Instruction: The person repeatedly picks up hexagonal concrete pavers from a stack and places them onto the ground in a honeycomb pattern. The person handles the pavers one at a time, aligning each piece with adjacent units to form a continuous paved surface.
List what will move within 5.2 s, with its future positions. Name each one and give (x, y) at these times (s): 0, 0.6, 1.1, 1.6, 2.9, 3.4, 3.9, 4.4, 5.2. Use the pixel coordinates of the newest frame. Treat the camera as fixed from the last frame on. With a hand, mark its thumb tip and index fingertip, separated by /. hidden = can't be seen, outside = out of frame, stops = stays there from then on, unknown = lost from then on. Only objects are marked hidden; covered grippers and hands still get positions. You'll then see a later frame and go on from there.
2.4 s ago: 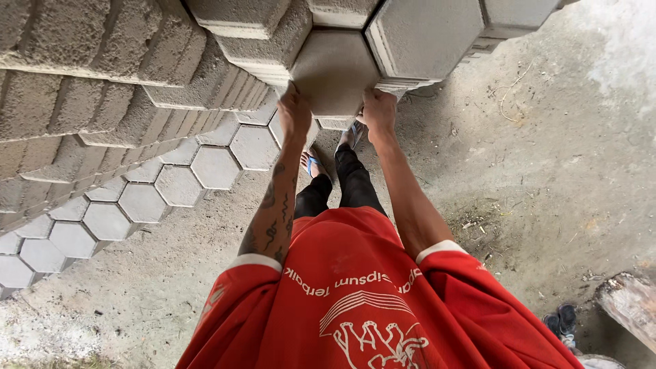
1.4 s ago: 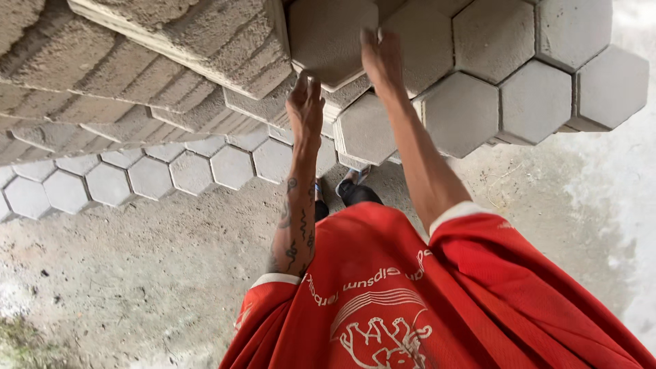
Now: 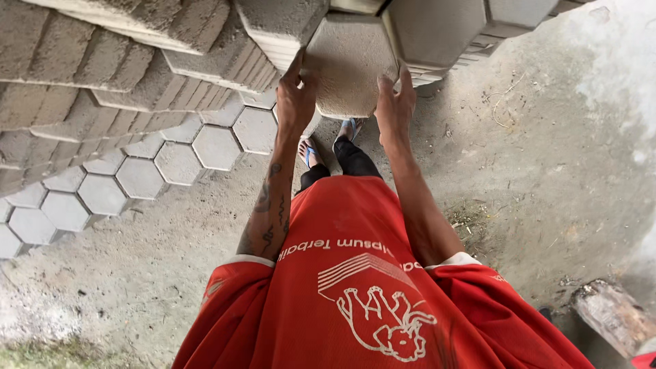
hexagonal concrete paver: (348, 65) (353, 69) (353, 53) (353, 54) (226, 12) stops
hexagonal concrete paver: hidden hidden hidden hidden hidden outside outside outside (236, 145)
left hand: (310, 76)/(302, 49) (337, 134)/(341, 87) (336, 101)/(345, 63) (335, 100)/(340, 62) outside outside outside outside (204, 156)/(198, 132)
right hand: (382, 79)/(402, 64) (352, 130)/(357, 89) (356, 108)/(356, 70) (352, 102)/(363, 62) unknown

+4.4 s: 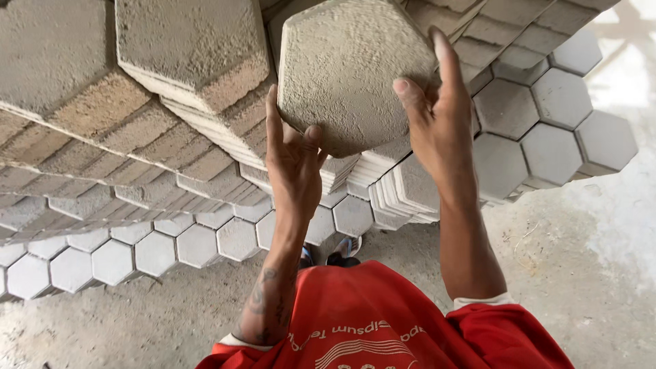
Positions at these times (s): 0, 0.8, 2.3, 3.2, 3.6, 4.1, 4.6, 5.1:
hexagonal concrete paver: (354, 75) (349, 231) (351, 206) stops
hexagonal concrete paver: hidden hidden hidden hidden (328, 54) (328, 54) (341, 81) (336, 81)
left hand: (314, 127)/(272, 90) (328, 223)/(323, 205) (339, 202)/(338, 204) (329, 223)/(325, 222) (320, 196)/(321, 185) (309, 175)/(288, 124) (316, 151)/(291, 119) (338, 132)/(310, 128)
right hand: (401, 78)/(435, 33) (371, 235)/(384, 227) (369, 209)/(363, 211) (368, 220)/(373, 224) (377, 189)/(384, 185) (378, 73)/(367, 96) (420, 104)/(428, 87) (377, 51)/(385, 24)

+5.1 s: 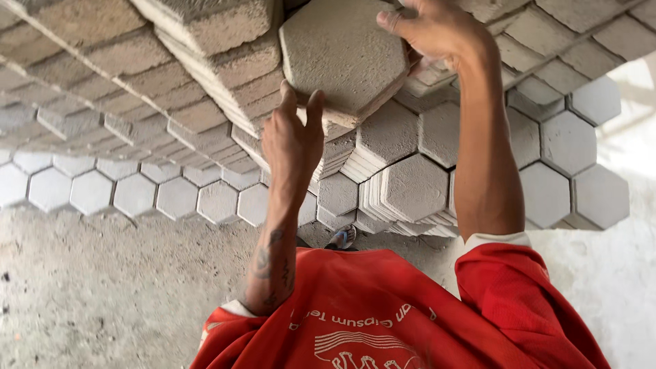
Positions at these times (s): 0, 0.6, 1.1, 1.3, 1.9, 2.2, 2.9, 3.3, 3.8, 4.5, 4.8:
hexagonal concrete paver: (343, 53) (357, 87) (345, 196) (331, 222) (335, 207) (339, 202) (344, 192) stops
hexagonal concrete paver: hidden hidden hidden hidden hidden hidden hidden hidden (336, 46) (331, 77) (338, 79)
left hand: (320, 93)/(297, 85) (316, 126)/(294, 93) (307, 194)/(306, 176) (302, 212)/(305, 198) (323, 197)/(325, 186) (331, 213)/(335, 194) (334, 195)/(343, 186) (324, 198)/(334, 185) (308, 148)/(314, 135) (280, 119)/(275, 90) (295, 110)/(288, 91)
right hand: (380, 16)/outside (405, 95)/(420, 77) (368, 208)/(383, 199) (351, 220)/(363, 225) (349, 209)/(360, 208) (337, 211)/(353, 200) (348, 210)/(348, 192) (342, 209)/(351, 193) (378, 138)/(372, 141) (336, 126)/(338, 130) (386, 87)/(405, 71)

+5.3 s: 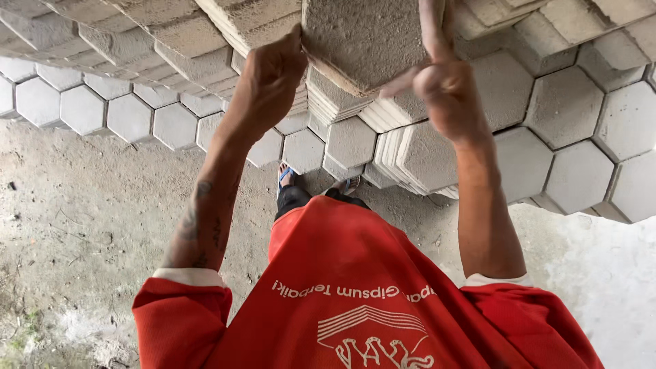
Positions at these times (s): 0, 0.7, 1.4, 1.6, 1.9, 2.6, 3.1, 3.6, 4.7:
hexagonal concrete paver: (364, 36) (368, 25) (367, 124) (356, 163) (347, 170) (353, 153) (360, 142) stops
left hand: (305, 50)/(293, 76) (327, 57)/(325, 59) (322, 129)/(315, 89) (326, 159)/(320, 137) (338, 163)/(330, 147) (335, 173)/(345, 152) (345, 157)/(353, 140) (336, 160)/(344, 145) (293, 62)/(292, 36)
right hand: (412, 67)/(388, 99) outside (401, 160)/(425, 143) (377, 183)/(389, 180) (362, 180)/(368, 185) (340, 174)/(358, 164) (347, 168)/(363, 154) (347, 174)/(362, 156) (372, 94)/(367, 98)

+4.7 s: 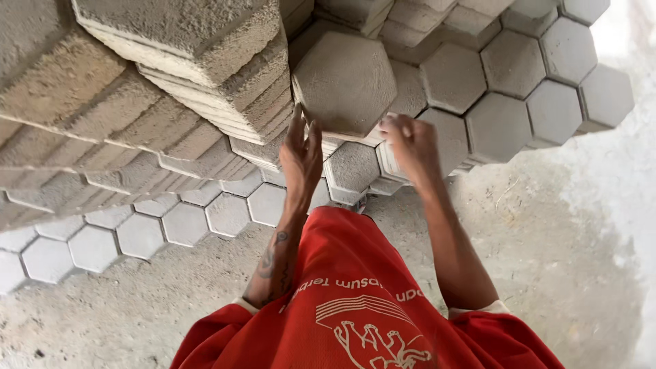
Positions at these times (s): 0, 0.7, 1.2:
hexagonal concrete paver: (344, 82) (360, 81) (363, 117)
left hand: (315, 124)/(298, 104) (339, 121)/(313, 119) (341, 143)/(316, 122)
right hand: (388, 122)/(381, 126) (389, 56)/(390, 31) (402, 106)/(408, 79)

